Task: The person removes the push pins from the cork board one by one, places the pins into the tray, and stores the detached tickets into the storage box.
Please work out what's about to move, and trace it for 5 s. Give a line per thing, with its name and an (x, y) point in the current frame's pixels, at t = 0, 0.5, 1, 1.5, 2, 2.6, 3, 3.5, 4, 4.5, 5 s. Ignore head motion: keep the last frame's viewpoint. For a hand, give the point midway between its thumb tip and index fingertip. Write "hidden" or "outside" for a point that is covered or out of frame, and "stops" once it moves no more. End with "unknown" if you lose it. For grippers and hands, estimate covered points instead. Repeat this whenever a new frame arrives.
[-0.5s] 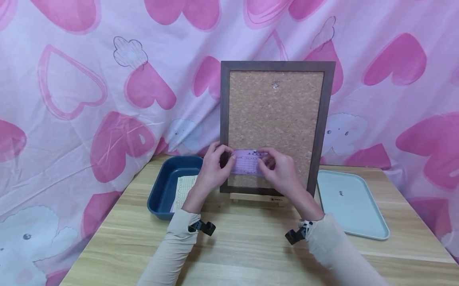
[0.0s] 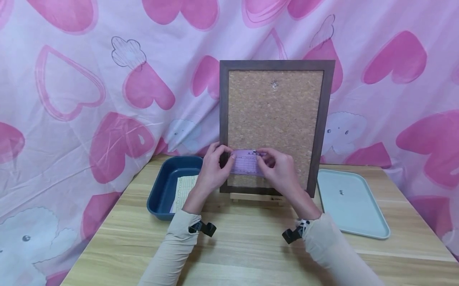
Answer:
purple paper ticket: (252, 163) (252, 163) (252, 163) (251, 162) (251, 163) (254, 163) (255, 164) (250, 161) (241, 160) (226, 163) (213, 168)
small push pin: (255, 152) (254, 152) (254, 153) (254, 152) (254, 154) (262, 158) (277, 163) (295, 165) (315, 167) (334, 170) (340, 172)
left hand: (235, 156) (235, 156) (235, 156) (235, 156) (235, 156) (234, 157) (233, 157) (226, 155) (218, 154) (203, 156) (191, 153)
right hand: (258, 155) (257, 155) (256, 155) (256, 155) (256, 157) (264, 163) (280, 168) (299, 169) (319, 171) (338, 173) (345, 175)

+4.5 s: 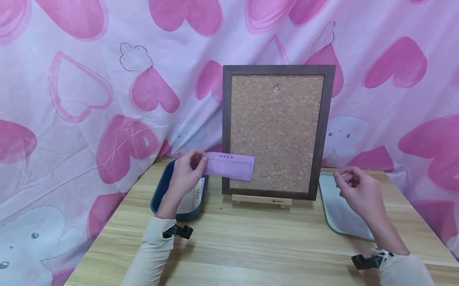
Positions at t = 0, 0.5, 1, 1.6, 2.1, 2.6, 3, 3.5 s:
purple paper ticket: (229, 165) (216, 169) (205, 174) (195, 177) (185, 181) (187, 185) (188, 189) (189, 190)
small push pin: (336, 172) (342, 175) (343, 179) (343, 181) (343, 185) (345, 189) (348, 192) (347, 197)
left hand: (206, 158) (194, 155) (188, 155) (179, 157) (172, 160) (183, 167) (190, 171) (190, 173)
right hand: (339, 175) (347, 178) (348, 181) (347, 184) (347, 187) (350, 193) (353, 196) (354, 200)

